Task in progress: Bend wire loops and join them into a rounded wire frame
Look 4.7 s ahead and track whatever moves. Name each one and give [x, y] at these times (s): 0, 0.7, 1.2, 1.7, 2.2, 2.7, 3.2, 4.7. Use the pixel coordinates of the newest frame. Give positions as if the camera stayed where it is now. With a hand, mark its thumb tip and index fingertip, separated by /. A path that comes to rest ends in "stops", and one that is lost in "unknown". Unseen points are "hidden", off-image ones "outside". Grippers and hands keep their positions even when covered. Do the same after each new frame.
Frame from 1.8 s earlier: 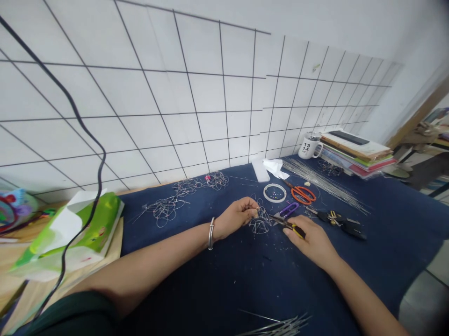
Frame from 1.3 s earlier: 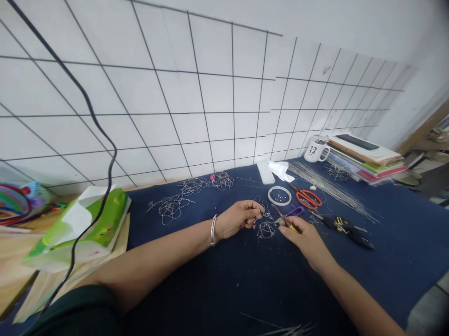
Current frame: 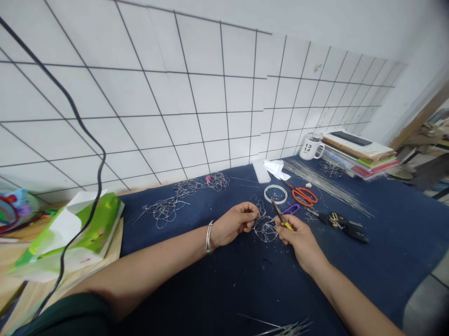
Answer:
yellow-handled pliers: [282, 218] [282, 219] [280, 221] [273, 227] [273, 208] [261, 205] [269, 204] [275, 212]
rounded wire frame: [266, 229] [266, 232] [266, 234] [259, 233] stops
left hand: [258, 216]/[258, 214] [259, 220]/[260, 211] [257, 225]/[261, 212] [248, 230]/[253, 218] [246, 228]/[251, 220] [246, 228]/[250, 220] [247, 228]/[250, 222] [247, 230]/[251, 224]
right hand: [277, 227]/[277, 222] [277, 229]/[277, 223] [276, 231]/[275, 223] [270, 234]/[270, 228] [275, 214]/[274, 208] [266, 211]/[263, 205] [272, 210]/[269, 205] [276, 220]/[271, 215]

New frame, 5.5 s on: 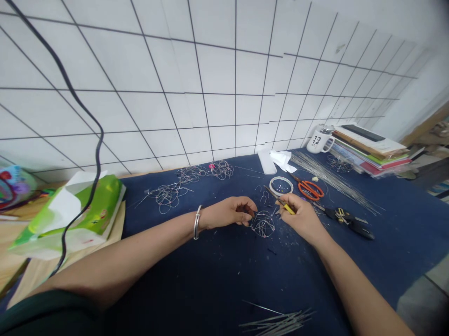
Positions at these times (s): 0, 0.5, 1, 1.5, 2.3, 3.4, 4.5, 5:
yellow-handled pliers: [283, 203] [283, 204] [283, 204] [286, 203] [289, 198] [278, 214] stops
left hand: [251, 218]/[258, 213] [248, 220]/[255, 218] [245, 217]/[250, 215] [257, 205]/[261, 206] [280, 208]/[288, 209] [258, 203]/[261, 203] [259, 199]/[261, 203] [267, 210]/[267, 212]
right hand: [284, 213]/[279, 206] [283, 212]/[278, 206] [284, 213]/[279, 205] [285, 211]/[280, 205] [286, 210]/[283, 202] [276, 223]/[277, 218] [278, 220]/[279, 216] [277, 219]/[277, 216]

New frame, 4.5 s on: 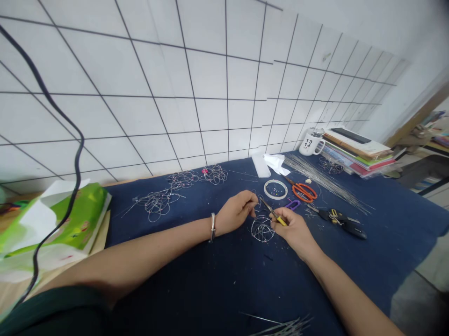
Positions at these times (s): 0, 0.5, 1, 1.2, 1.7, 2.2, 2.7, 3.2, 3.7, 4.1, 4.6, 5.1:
left hand: [253, 203]/[256, 207] [262, 214]/[262, 217] [263, 216]/[262, 218] [263, 216]/[263, 219] [263, 216]/[262, 219] [263, 216]/[263, 219] [262, 217]/[263, 220] [263, 218]/[263, 221] [263, 219]/[264, 221] [263, 220]/[264, 223] [262, 214]/[262, 217] [264, 214]/[262, 209]

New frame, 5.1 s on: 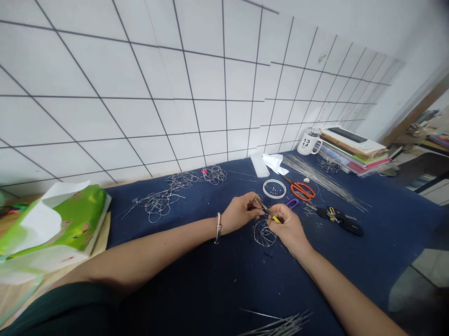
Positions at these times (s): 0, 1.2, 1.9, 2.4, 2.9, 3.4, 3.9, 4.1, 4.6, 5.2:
yellow-handled pliers: [272, 216] [272, 215] [272, 215] [279, 210] [279, 213] [280, 214] [284, 214] [283, 215] [283, 215] [285, 212]
left hand: [263, 212]/[261, 207] [263, 213]/[262, 211] [263, 213]/[263, 208] [262, 211]/[262, 205] [268, 214]/[269, 207] [271, 215]/[269, 207] [271, 221]/[268, 212] [265, 230]/[268, 222] stops
right hand: [270, 222]/[270, 214] [269, 222]/[271, 214] [269, 220]/[271, 216] [274, 215]/[275, 208] [276, 217]/[274, 212] [275, 221]/[274, 214] [280, 219]/[278, 213] stops

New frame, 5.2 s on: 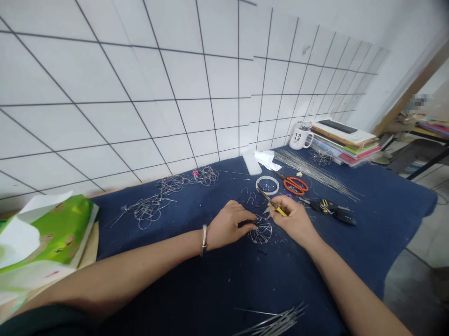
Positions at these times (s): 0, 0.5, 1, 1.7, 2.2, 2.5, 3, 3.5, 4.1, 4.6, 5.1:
right hand: [273, 213]/[271, 209] [273, 212]/[272, 209] [274, 213]/[272, 208] [274, 214]/[272, 208] [274, 214]/[272, 208] [273, 214]/[272, 208] [272, 214]/[271, 209] [272, 215]/[270, 209] [272, 215]/[270, 209] [270, 219]/[268, 215] [270, 223]/[268, 215]

